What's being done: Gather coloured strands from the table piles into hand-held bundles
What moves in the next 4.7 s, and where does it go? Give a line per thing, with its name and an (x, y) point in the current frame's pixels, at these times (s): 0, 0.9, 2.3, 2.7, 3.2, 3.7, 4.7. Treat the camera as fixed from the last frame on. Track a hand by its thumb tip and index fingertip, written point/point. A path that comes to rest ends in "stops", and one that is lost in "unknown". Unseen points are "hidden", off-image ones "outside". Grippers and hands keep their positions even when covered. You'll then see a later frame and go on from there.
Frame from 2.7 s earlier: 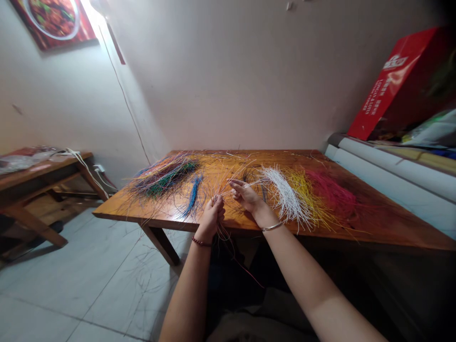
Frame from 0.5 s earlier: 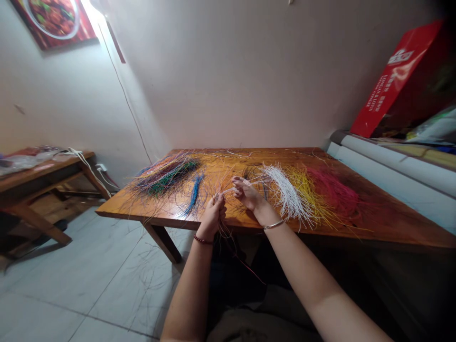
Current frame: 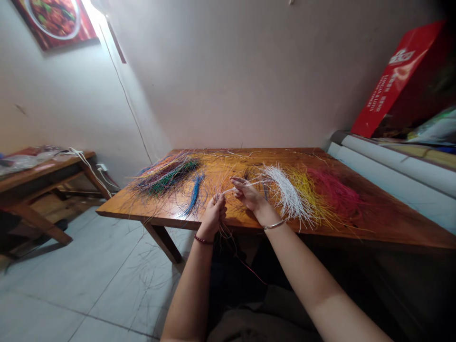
small bunch of white strands: (239, 187) (238, 187) (239, 187) (238, 187) (239, 183) (241, 183) (313, 145)
left hand: (225, 196)/(222, 203) (224, 196)/(221, 203) (225, 197)/(223, 203) (226, 198)/(225, 202) (222, 195)/(219, 203) (221, 196)/(219, 203) (216, 195)/(213, 203)
right hand: (234, 183)/(233, 179) (237, 179)/(240, 184) (233, 184)/(239, 180) (225, 190)/(227, 195) (236, 179)/(239, 187) (238, 177)/(243, 188) (290, 142)/(301, 155)

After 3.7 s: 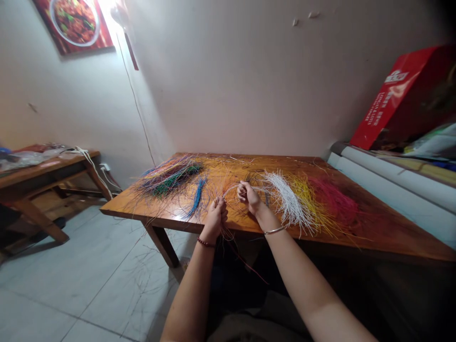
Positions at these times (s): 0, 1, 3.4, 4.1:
small bunch of white strands: (244, 187) (314, 154) hidden hidden
right hand: (241, 182)/(245, 192) (293, 150)/(303, 162) unknown

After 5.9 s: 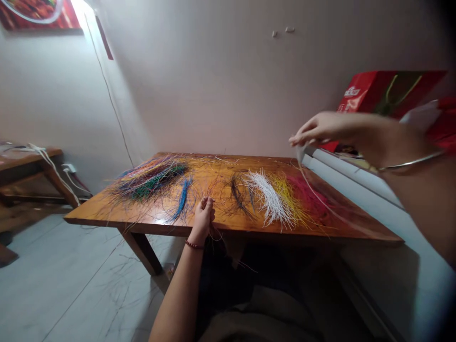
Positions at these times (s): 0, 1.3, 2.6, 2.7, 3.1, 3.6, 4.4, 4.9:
right hand: (284, 153)/(288, 154) (206, 193)/(210, 195) (257, 175)/(263, 180) unknown

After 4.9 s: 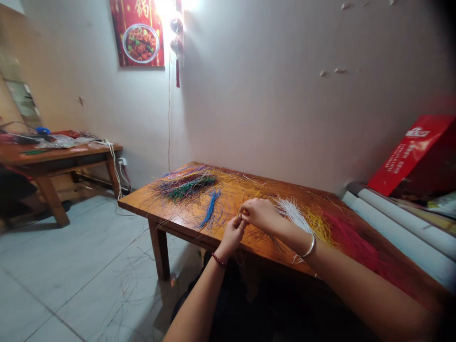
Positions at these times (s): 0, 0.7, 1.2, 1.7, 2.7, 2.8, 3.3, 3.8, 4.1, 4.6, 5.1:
few yellow strands: (242, 214) (271, 183) hidden hidden hidden hidden hidden hidden hidden hidden hidden
thin yellow strand: hidden hidden hidden hidden (249, 192) (263, 180) (333, 208) (323, 223) hidden hidden hidden
right hand: (244, 214)/(246, 215) (274, 183)/(276, 183) unknown

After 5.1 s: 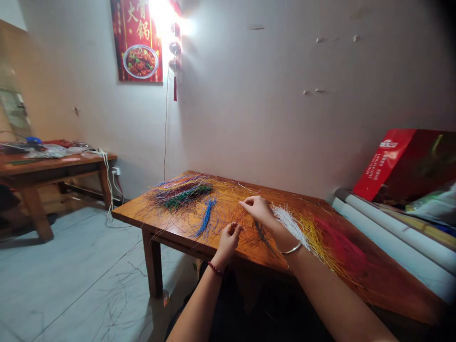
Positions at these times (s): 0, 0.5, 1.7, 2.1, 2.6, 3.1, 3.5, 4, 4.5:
few orange strands: hidden hidden hidden hidden (237, 213) (245, 212) (244, 213) (237, 223) (241, 217)
right hand: (240, 202)/(243, 207) (235, 205)/(234, 204) (237, 207)/(236, 201) (244, 214)/(242, 206) (236, 214)/(237, 212) (243, 209)/(241, 213) (244, 209)/(240, 204) (231, 224)/(231, 214) (238, 215)/(239, 212)

